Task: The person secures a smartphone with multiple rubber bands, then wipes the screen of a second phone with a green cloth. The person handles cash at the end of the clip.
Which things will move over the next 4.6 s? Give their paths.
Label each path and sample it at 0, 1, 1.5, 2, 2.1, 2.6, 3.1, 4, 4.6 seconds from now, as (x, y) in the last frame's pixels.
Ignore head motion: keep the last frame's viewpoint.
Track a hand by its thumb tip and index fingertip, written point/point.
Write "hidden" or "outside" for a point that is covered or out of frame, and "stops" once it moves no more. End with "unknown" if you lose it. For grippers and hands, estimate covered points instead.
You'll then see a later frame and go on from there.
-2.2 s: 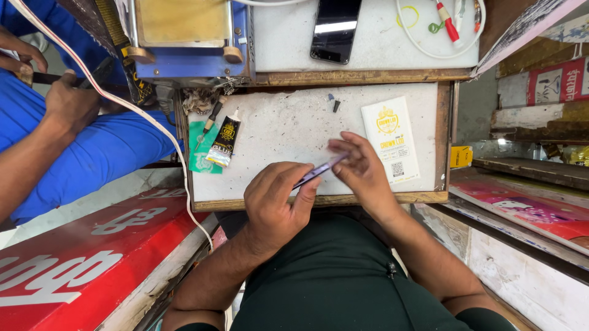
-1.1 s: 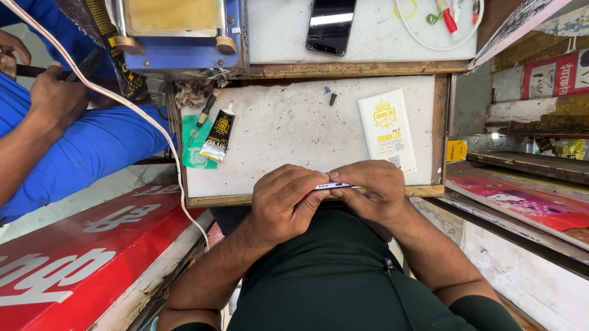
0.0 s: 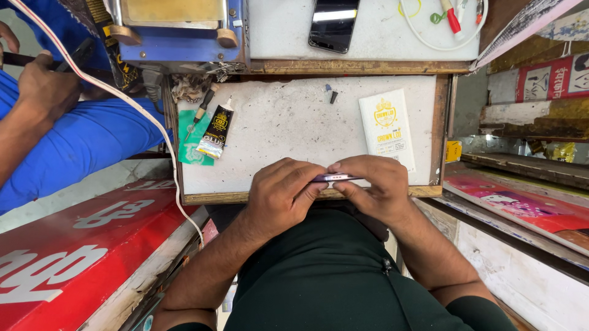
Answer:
purple smartphone: (333, 177) (325, 174) (318, 154) (323, 172) (326, 178) (322, 171) (321, 170) (321, 164) (327, 163)
black and yellow glue tube: (216, 131) (216, 131) (214, 123) (306, 126) (336, 125) (349, 136) (346, 140) (336, 141) (339, 139)
small black glue cap: (333, 97) (333, 97) (333, 97) (333, 97) (330, 99) (319, 106) (313, 116) (331, 132) (337, 131)
left hand: (328, 184)/(323, 169) (325, 176)/(321, 161) (230, 129)/(208, 107) (314, 140)/(310, 112) (336, 142)/(340, 114) (319, 111)/(313, 97) (317, 122)/(315, 111) (331, 134)/(332, 126) (338, 140)/(334, 127)
right hand: (334, 187)/(336, 168) (323, 178)/(326, 164) (348, 139)/(346, 129) (351, 157)/(349, 146) (352, 161)/(349, 149) (346, 159)/(344, 147) (339, 167)/(342, 154) (330, 167)/(332, 155) (331, 165)/(333, 154)

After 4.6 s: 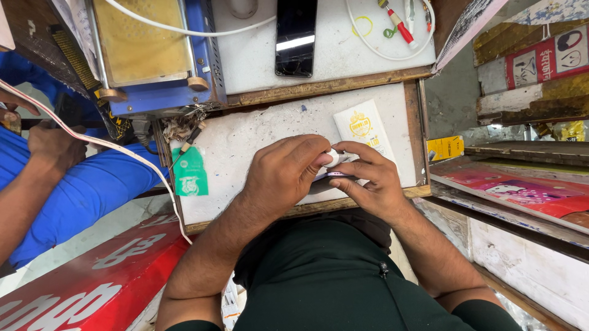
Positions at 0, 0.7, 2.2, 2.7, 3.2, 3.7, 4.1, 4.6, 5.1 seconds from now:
purple smartphone: (327, 181) (340, 175) (284, 168) (302, 195) (242, 91) (341, 169) (336, 177) (353, 191) (324, 158)
black and yellow glue tube: (333, 159) (342, 150) (373, 1) stops
small black glue cap: (329, 151) (335, 148) (393, 30) stops
yellow-green rubber band: (362, 26) (362, 26) (362, 49) (315, 73) (245, 107) (357, 169) (379, 174) (411, 181) (329, 166)
left hand: (333, 159)/(326, 146) (342, 161)/(343, 138) (277, 158)/(275, 144) (294, 173)/(300, 160) (209, 74)/(203, 62) (331, 176)/(325, 161) (333, 180)/(329, 168) (345, 184)/(346, 170) (318, 145)/(310, 116)
right hand: (332, 182)/(332, 171) (339, 176)/(339, 162) (368, 53)/(365, 54) (319, 147)/(332, 161) (342, 207)/(343, 207) (373, 147)/(332, 146) (365, 177)/(348, 169) (418, 160)/(374, 172) (349, 131)/(341, 125)

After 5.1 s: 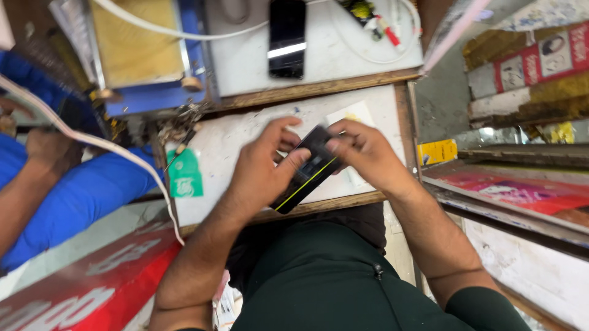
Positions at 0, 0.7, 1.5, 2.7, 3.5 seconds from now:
purple smartphone: (308, 170) (309, 148) (263, 188) (281, 214) (295, 184)
black and yellow glue tube: (361, 11) (361, 11) outside (411, 6) (411, 6)
yellow-green rubber band: (307, 182) (307, 160) (254, 195) (267, 212) (281, 182)
pink rubber band: hidden hidden outside (323, 174) (307, 183)
left hand: (302, 157)/(293, 127) (284, 179)/(269, 164) (246, 172)/(250, 159) (278, 208)/(280, 185) (306, 186)/(296, 175)
right hand: (333, 142)/(326, 136) (343, 139)/(333, 132) outside (370, 150)/(369, 155) (306, 217)/(295, 160)

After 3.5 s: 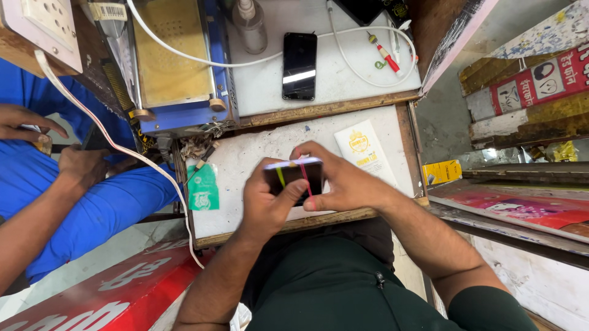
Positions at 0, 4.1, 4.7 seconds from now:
purple smartphone: (294, 179) (278, 185) (277, 190)
yellow-green rubber band: (281, 177) (269, 190) (269, 194)
left hand: (304, 181)/(295, 171) (274, 166)/(271, 155) (273, 176)/(270, 165)
right hand: (305, 210)/(295, 158) outside (341, 140)/(333, 125)

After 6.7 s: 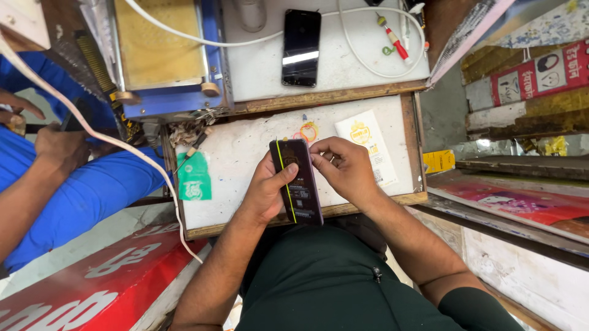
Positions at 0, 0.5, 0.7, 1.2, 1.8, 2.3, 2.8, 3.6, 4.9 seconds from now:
purple smartphone: (296, 182) (300, 195) (247, 196) (325, 181) (219, 134) (349, 191) (338, 179) (343, 201) (328, 192)
yellow-green rubber band: (286, 183) (289, 192) (232, 196) (312, 174) (196, 150) (339, 194) (328, 186) (328, 200) (313, 184)
pink rubber band: (310, 154) (316, 157) (346, 131) (358, 147) (254, 158) (356, 181) (345, 170) (352, 190) (337, 194)
left hand: (295, 166)/(297, 150) (299, 180)/(304, 159) (239, 184)/(244, 163) (332, 182)/(330, 161) (206, 138)/(179, 108) (337, 191)/(343, 181) (336, 178)/(333, 168) (360, 227)/(360, 229) (334, 180)/(332, 158)
right hand: (314, 158)/(315, 151) (323, 163)/(328, 151) (442, 107)/(448, 77) (367, 155)/(363, 127) (353, 191)/(351, 206) (397, 149)/(331, 151) (355, 200)/(352, 180) (348, 123)/(324, 140) (367, 133)/(341, 148)

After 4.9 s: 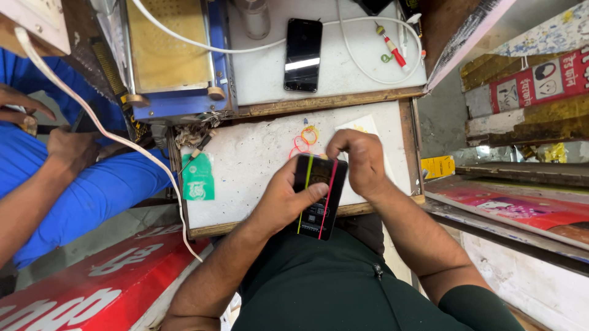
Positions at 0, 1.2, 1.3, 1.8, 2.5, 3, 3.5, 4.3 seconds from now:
purple smartphone: (318, 197) (324, 158) (324, 159) (327, 168) (330, 170) (333, 164) (326, 162) (317, 180)
yellow-green rubber band: (305, 188) (324, 148) (324, 148) (327, 161) (329, 163) (333, 158) (326, 157) (313, 166)
pink rubber band: (328, 199) (323, 171) (324, 171) (321, 181) (334, 184) (340, 176) (328, 175) (321, 190)
left hand: (324, 186)/(323, 165) (303, 191)/(289, 165) (308, 196)/(294, 175) (295, 193)/(280, 171) (293, 200)/(286, 160) (293, 187)/(290, 158) (310, 188)/(277, 145) (328, 215)/(289, 152)
right hand: (355, 142)/(332, 155) (357, 147)/(346, 136) (354, 150)/(343, 139) (361, 164)/(354, 147) (384, 153)/(360, 138) (399, 154)/(373, 133) (383, 157)/(362, 135) (350, 156)/(328, 147)

